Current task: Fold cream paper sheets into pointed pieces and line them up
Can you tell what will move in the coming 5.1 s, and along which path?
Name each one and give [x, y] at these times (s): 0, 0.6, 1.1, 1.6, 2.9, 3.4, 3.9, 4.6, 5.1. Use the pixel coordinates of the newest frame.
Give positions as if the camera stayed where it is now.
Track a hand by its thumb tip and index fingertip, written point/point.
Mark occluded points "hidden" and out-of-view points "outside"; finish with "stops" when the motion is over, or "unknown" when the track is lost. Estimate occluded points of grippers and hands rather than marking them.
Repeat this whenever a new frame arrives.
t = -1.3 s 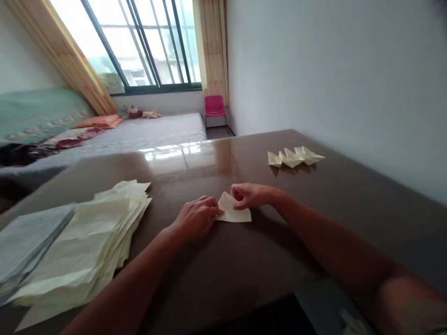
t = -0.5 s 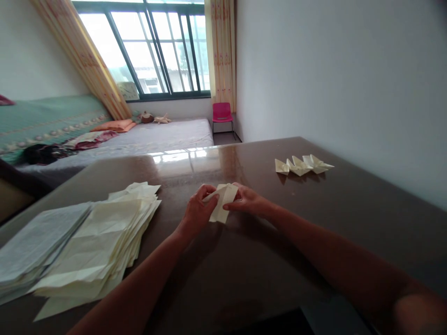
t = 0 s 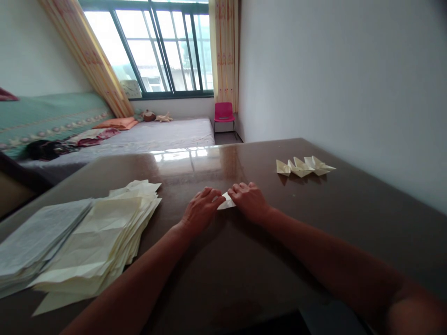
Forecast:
left hand: [219, 207]/[226, 203] [219, 202]/[221, 202] [219, 201]/[222, 198] [222, 211]/[235, 206] [230, 209]/[234, 206] [231, 212]/[236, 207] [231, 209]/[236, 199] [227, 209]/[234, 206] [224, 205]/[227, 184]
right hand: [235, 197]/[232, 196] [242, 199]/[240, 200] [243, 199]/[243, 198] [240, 198]/[239, 198] [244, 213]/[238, 200] [246, 208]/[241, 204] [240, 203]/[244, 205] [237, 202]/[239, 201] [238, 205]/[238, 200]

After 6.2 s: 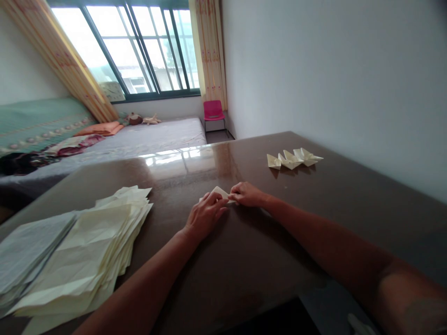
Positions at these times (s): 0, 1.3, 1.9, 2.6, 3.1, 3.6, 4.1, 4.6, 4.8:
folded cream paper: [221, 195] [219, 204] [220, 197] [222, 202] [222, 204] stops
left hand: [224, 209]/[229, 202] [208, 212]/[221, 202] [219, 206]/[221, 197] [223, 208]/[224, 197] [216, 206]/[226, 193] stops
right hand: [229, 198]/[234, 203] [233, 189]/[229, 189] [231, 191]/[228, 192] [230, 193]/[223, 192] [226, 196]/[227, 190] [227, 196]/[224, 195] [231, 194]/[224, 191] [234, 197]/[221, 194] [236, 196]/[224, 191]

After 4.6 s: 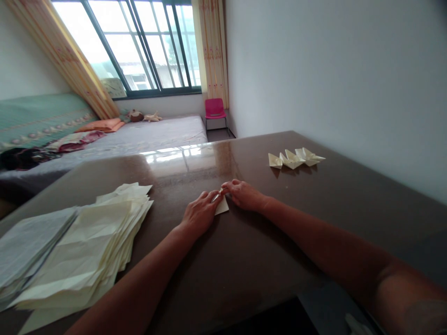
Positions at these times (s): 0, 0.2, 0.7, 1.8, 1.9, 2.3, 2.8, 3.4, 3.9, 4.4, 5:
folded cream paper: [221, 205] [222, 204] [221, 204] [221, 207] [220, 209] [218, 208] [224, 211] [228, 212] [228, 211] [233, 211] [233, 206]
left hand: [215, 206]/[226, 196] [217, 207]/[228, 199] [218, 202]/[220, 203] [217, 207]/[218, 193] [217, 207]/[218, 192] [217, 195]/[213, 199] [219, 195]/[215, 199] [218, 196]/[214, 201] [215, 195]/[213, 199] [222, 198]/[220, 196] [225, 204]/[222, 196]
right hand: [234, 196]/[221, 193] [237, 194]/[225, 189] [232, 196]/[221, 195] [224, 204]/[223, 187] [223, 204]/[221, 186] [222, 200]/[219, 187] [217, 196]/[216, 196] [218, 197]/[222, 204] [221, 213]/[217, 197] [224, 211]/[217, 200] [230, 211]/[219, 197]

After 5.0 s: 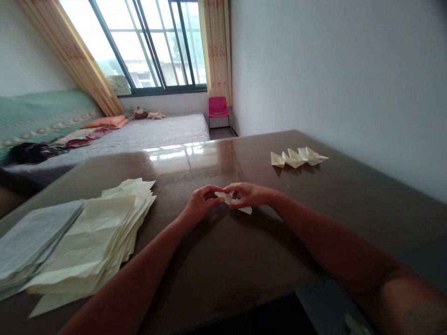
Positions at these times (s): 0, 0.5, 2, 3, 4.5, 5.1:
folded cream paper: [234, 203] [231, 201] [227, 198] [217, 195] [231, 199] [230, 201]
left hand: [226, 201]/[223, 192] [223, 196]/[224, 184] [227, 200]/[225, 180] [218, 196]/[215, 176] [221, 204]/[231, 205] [222, 206]/[232, 203]
right hand: [231, 208]/[221, 193] [225, 204]/[214, 186] [221, 190]/[217, 178] [219, 187]/[221, 181] [245, 191]/[232, 194] [237, 198]/[225, 192]

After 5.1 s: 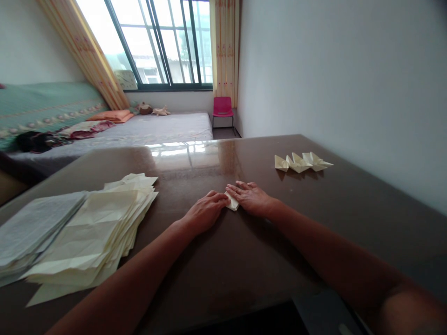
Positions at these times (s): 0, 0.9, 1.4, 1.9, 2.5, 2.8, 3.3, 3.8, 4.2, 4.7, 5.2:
folded cream paper: [232, 202] [230, 199] [229, 200] [228, 201] [229, 201] [229, 201] [229, 201] [229, 200] [227, 205] [227, 214] [222, 187]
left hand: [224, 206]/[234, 204] [224, 206]/[229, 204] [223, 204]/[224, 206] [220, 198]/[222, 200] [221, 198]/[224, 195] [220, 205]/[226, 201] [217, 207]/[223, 201] [217, 206]/[223, 204] [220, 201]/[221, 200] [223, 208]/[227, 198] [219, 196]/[216, 193]
right hand: [239, 199]/[227, 193] [237, 203]/[230, 200] [234, 204]/[229, 201] [232, 194]/[232, 199] [230, 194]/[232, 194] [232, 194]/[231, 194] [234, 193]/[236, 193] [234, 193]/[237, 193] [232, 200]/[234, 199] [231, 207]/[227, 199] [227, 196]/[228, 192]

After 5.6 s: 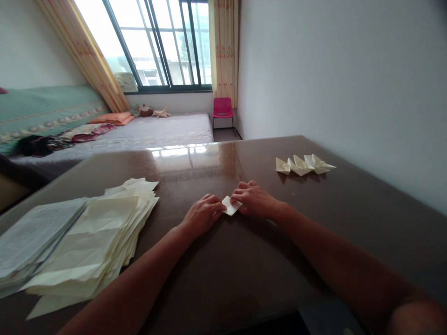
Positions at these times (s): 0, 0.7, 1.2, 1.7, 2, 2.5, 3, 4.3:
folded cream paper: [230, 206] [228, 202] [229, 203] [229, 203] [229, 203] [231, 205] [227, 200] [218, 196]
left hand: [224, 211]/[228, 212] [221, 202]/[225, 193] [225, 211]/[228, 209] [217, 214]/[220, 211] [219, 211]/[220, 211] [220, 212]/[220, 202] [223, 203]/[224, 197] [222, 199]/[226, 195]
right hand: [239, 209]/[234, 207] [236, 200]/[234, 199] [235, 207]/[230, 204] [245, 215]/[244, 218] [242, 204]/[240, 206] [234, 194]/[234, 197] [229, 203]/[233, 206] [222, 199]/[223, 195]

